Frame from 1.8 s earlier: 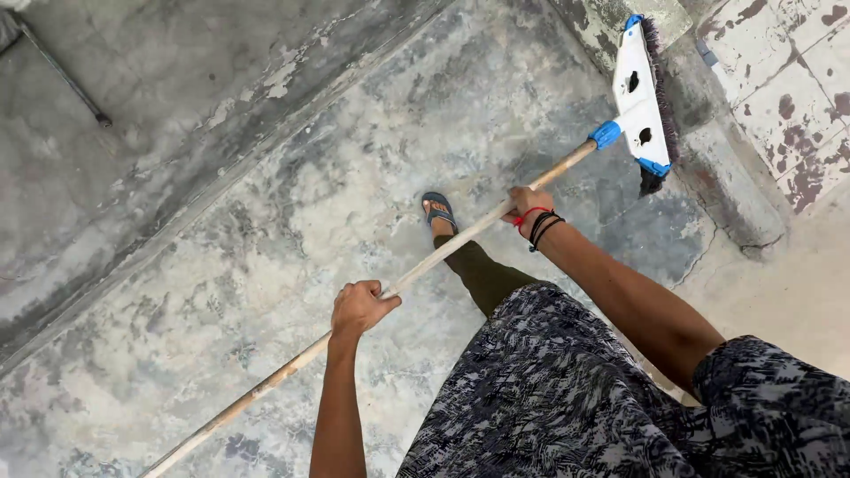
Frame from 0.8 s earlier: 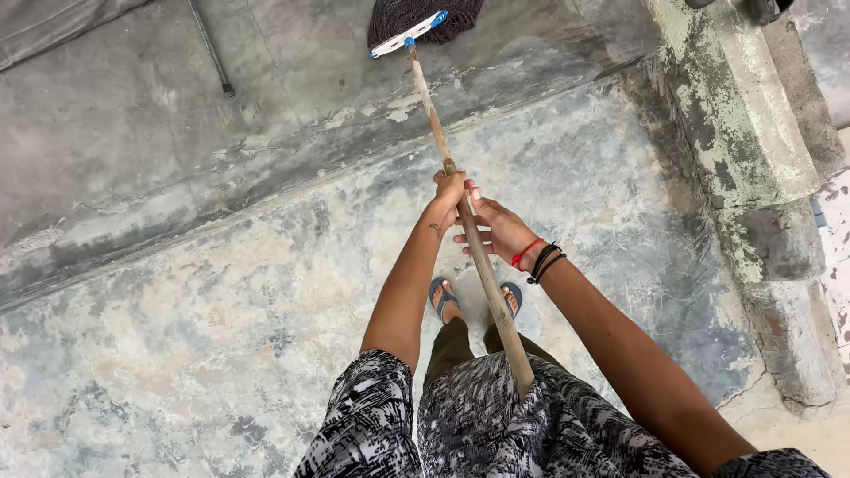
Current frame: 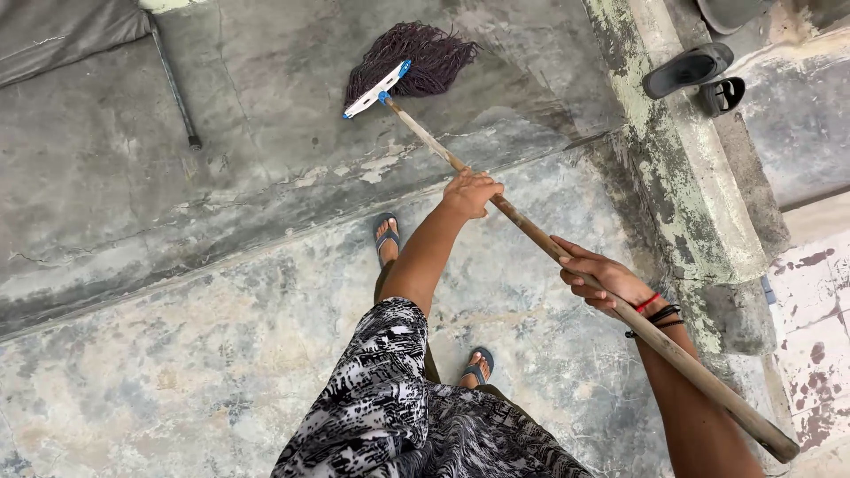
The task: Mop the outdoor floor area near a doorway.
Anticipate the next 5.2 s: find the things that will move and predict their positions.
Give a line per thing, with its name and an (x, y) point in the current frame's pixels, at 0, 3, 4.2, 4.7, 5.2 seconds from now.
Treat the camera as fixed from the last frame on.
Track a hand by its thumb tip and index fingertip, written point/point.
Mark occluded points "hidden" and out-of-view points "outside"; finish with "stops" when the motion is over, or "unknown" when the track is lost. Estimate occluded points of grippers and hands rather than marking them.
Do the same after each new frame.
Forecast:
string mop with wooden handle: (505, 207) (546, 24) outside (659, 31) (543, 30)
left hand: (481, 212)/(493, 197) (583, 45)/(579, 34) outside (679, 101)/(682, 92) (598, 62)/(593, 61)
right hand: (566, 258)/(551, 238) (796, 95)/(771, 119) outside outside/(823, 75) outside/(751, 18)

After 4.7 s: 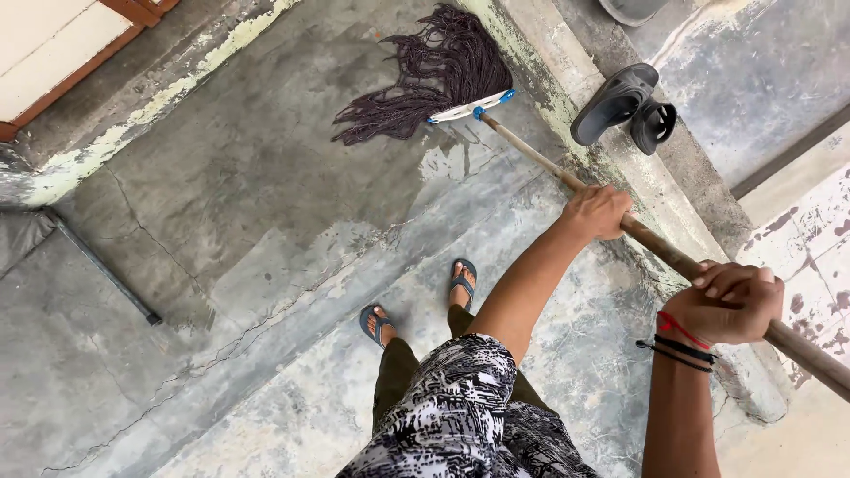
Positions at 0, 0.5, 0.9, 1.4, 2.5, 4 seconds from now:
string mop with wooden handle: (574, 183) (452, 221) (292, 336) (389, 290) (463, 318) (628, 226)
left hand: (614, 229)/(615, 217) (520, 228)/(515, 227) (320, 325)/(306, 313) (389, 263)/(384, 271) (518, 321)/(510, 311) (675, 261)/(673, 249)
right hand: (786, 288)/(748, 309) (672, 232)/(662, 272) (327, 308)/(349, 327) (491, 293)/(504, 324) (683, 318)/(682, 353) outside

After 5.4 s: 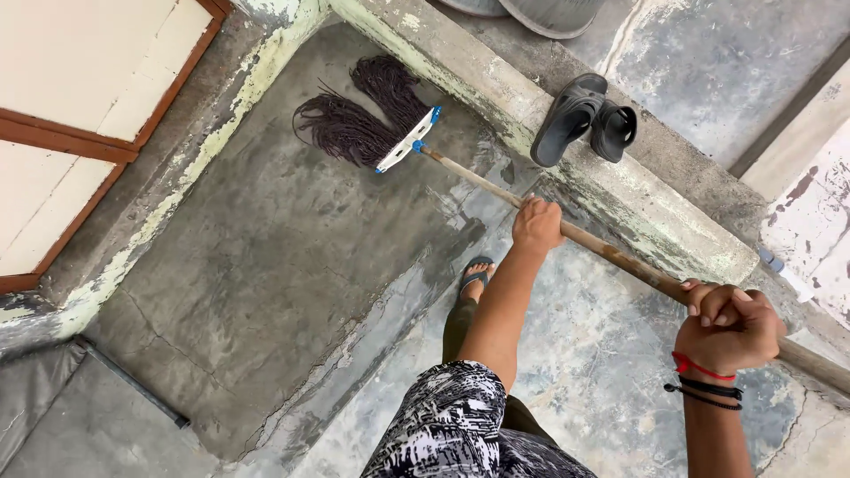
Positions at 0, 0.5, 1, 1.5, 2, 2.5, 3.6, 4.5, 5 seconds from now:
string mop with wooden handle: (518, 203) (538, 331) outside outside outside outside outside outside outside
left hand: (560, 235)/(551, 220) (601, 357)/(587, 341) outside/(336, 477) outside outside outside outside outside outside

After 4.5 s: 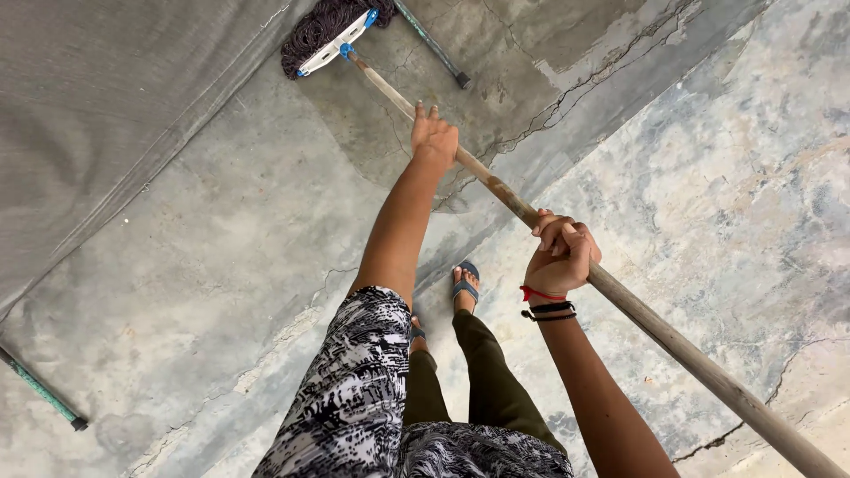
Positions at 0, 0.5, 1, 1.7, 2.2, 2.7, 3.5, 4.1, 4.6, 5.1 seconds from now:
string mop with wooden handle: (465, 158) (435, 142) (187, 260) (146, 324) (376, 237) (442, 272) (93, 443) (324, 325) (459, 346) (245, 464)
left hand: (453, 164)/(448, 142) (476, 156)/(478, 149) (245, 246)/(243, 245) (174, 298)/(177, 299) (434, 237)/(435, 234) (482, 306)/(480, 291) (128, 410)/(116, 405) (386, 317)/(382, 312) (502, 378)/(503, 368) (268, 434)/(265, 426)
right hand: (573, 234)/(565, 257) (659, 203)/(651, 236) (310, 248)/(329, 271) (165, 336)/(187, 350) (585, 355)/(579, 382) (672, 399)/(658, 427) (92, 464)/(112, 470) (515, 419)/(520, 443) unknown

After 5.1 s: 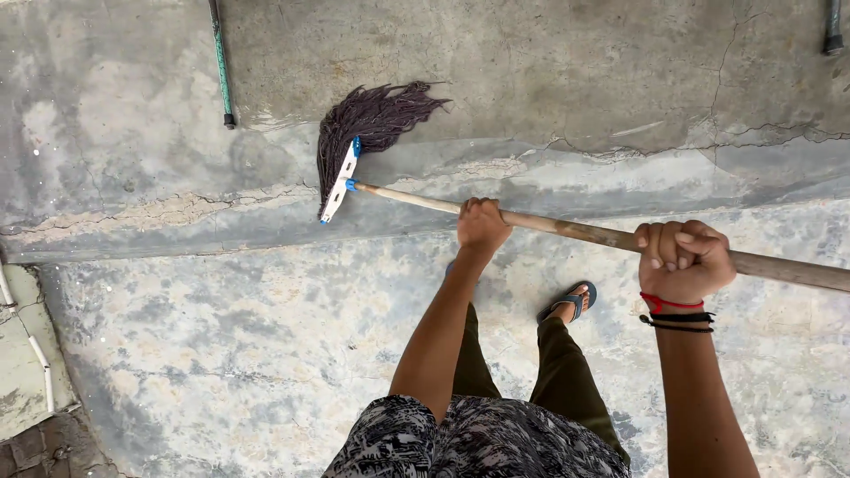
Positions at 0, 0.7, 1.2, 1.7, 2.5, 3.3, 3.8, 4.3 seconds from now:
string mop with wooden handle: (513, 218) (672, 252) outside (662, 299) (576, 316) outside outside (570, 342)
left hand: (502, 220)/(499, 211) (643, 238)/(633, 235) outside (717, 345)/(714, 331) (543, 295)/(538, 292) outside outside (611, 370)/(605, 356)
right hand: (692, 244)/(694, 273) outside unknown

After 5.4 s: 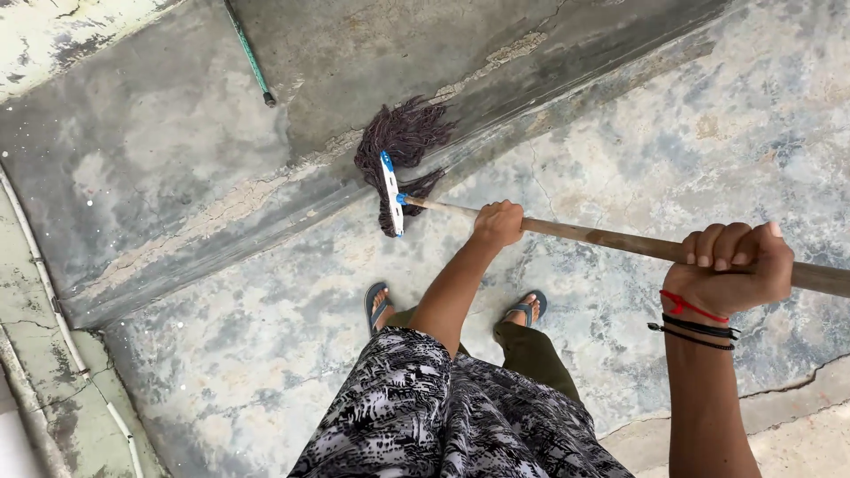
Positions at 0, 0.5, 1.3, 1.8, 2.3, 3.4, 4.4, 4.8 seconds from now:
string mop with wooden handle: (529, 224) (357, 162) (253, 283) (279, 265) (175, 163) (186, 190) (37, 135) (11, 155)
left hand: (518, 227)/(513, 223) (415, 169)/(403, 171) (301, 260)/(295, 249) (304, 256)/(309, 252) (221, 164)/(228, 161) (223, 182)/(229, 185) (91, 143)/(90, 142) (74, 163)/(73, 162)

